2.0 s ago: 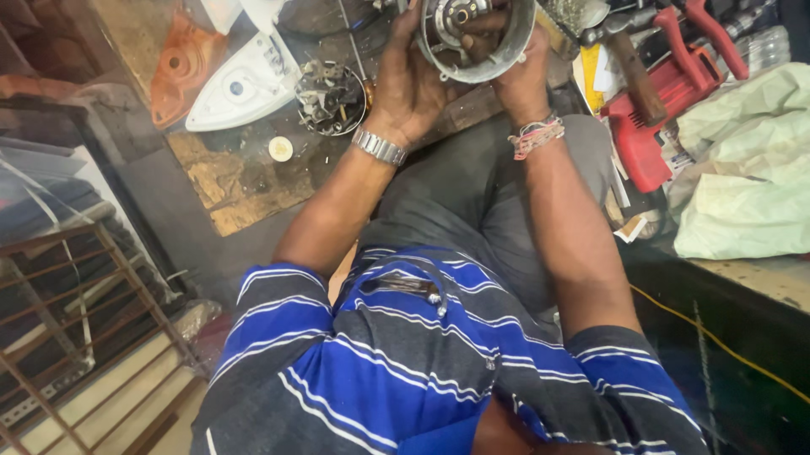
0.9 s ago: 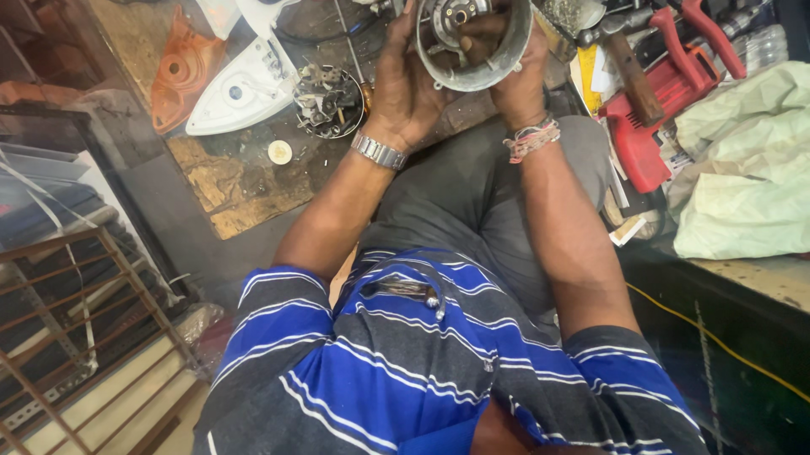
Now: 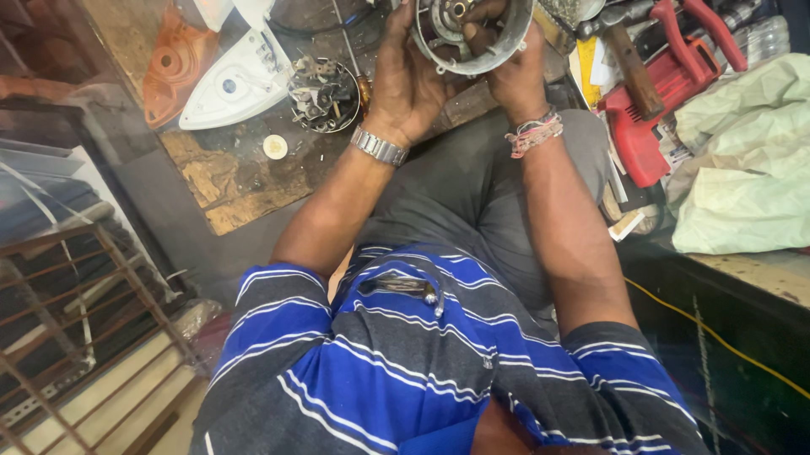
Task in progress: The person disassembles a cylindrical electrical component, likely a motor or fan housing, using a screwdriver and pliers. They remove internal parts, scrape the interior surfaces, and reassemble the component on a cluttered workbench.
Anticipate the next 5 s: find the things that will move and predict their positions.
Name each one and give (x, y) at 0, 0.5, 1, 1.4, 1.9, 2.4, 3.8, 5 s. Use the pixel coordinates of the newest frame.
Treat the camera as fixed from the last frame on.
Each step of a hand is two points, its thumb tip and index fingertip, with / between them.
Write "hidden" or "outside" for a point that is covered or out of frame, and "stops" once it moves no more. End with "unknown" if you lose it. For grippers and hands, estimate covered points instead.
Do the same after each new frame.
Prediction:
grey cylindrical metal motor housing: (472, 21) (469, 19) (466, 21) (469, 22) outside (476, 0) (470, 0) (478, 13)
left hand: (400, 7)/(452, 5) (398, 6)/(450, 8) (394, 4)/(441, 7) (396, 8)/(445, 7) outside stops
right hand: (464, 29)/(471, 22) (460, 26)/(466, 18) (454, 32)/(456, 11) (454, 35)/(463, 19) (455, 25)/(459, 15) (460, 35)/(461, 18) (454, 31)/(457, 13) (454, 39)/(460, 19)

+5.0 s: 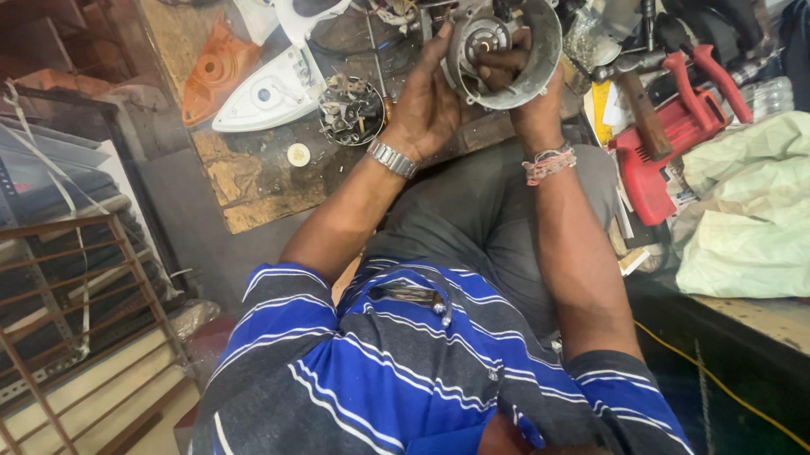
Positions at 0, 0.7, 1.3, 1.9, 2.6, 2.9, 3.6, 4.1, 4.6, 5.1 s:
grey cylindrical metal motor housing: (504, 51) (498, 51) (501, 56) (498, 57) (514, 52) (518, 48) (540, 31) (537, 33) (512, 58) (506, 63)
left hand: (438, 34)/(475, 31) (436, 32)/(470, 38) (437, 36)/(474, 36) (435, 39)/(467, 23) (448, 44)/(485, 34) (449, 48)/(492, 48) (493, 101)/(489, 82) (492, 98)/(475, 48) (478, 100)/(457, 27) (479, 84)/(455, 34)
right hand: (479, 72)/(486, 55) (482, 73)/(489, 56) (482, 68)/(490, 55) (481, 69)/(491, 57) (495, 67)/(524, 26) (505, 66)/(516, 27) (527, 54)/(521, 53) (528, 55)/(526, 46) (504, 61)/(528, 24) (499, 69)/(519, 36)

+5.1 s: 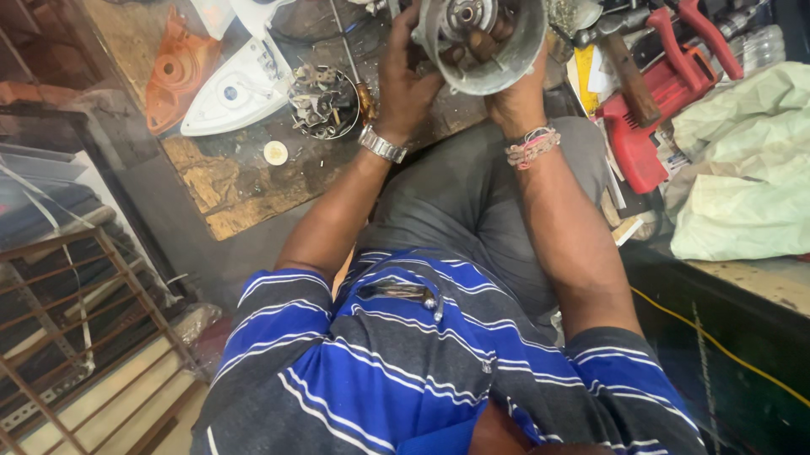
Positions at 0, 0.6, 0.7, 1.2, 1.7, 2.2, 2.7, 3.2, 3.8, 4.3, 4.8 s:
grey cylindrical metal motor housing: (482, 35) (477, 17) (484, 20) (480, 14) (473, 17) (454, 21) (472, 117) (469, 120) (464, 67) stops
green-handled screwdriver: hidden hidden (524, 43) (513, 43) (509, 51) (512, 60) (503, 100) (502, 93) (507, 40) hidden hidden
left hand: (455, 60)/(425, 7) (448, 63)/(435, 51) (449, 65)/(437, 62) (451, 75)/(445, 74) (443, 78)/(441, 75) (458, 85)/(456, 69) (471, 106)/(478, 103) (463, 102)/(466, 112) (449, 56)/(446, 68) (440, 43)/(447, 63) (441, 47)/(456, 64)
right hand: (476, 43)/(495, 5) (480, 27)/(481, 22) (485, 27)/(485, 21) (486, 38)/(485, 34) (481, 46)/(484, 43) (492, 56)/(490, 65) (483, 93)/(485, 84) (477, 89)/(478, 84) (503, 53)/(514, 39) (491, 42)/(504, 34) (475, 41)/(486, 36)

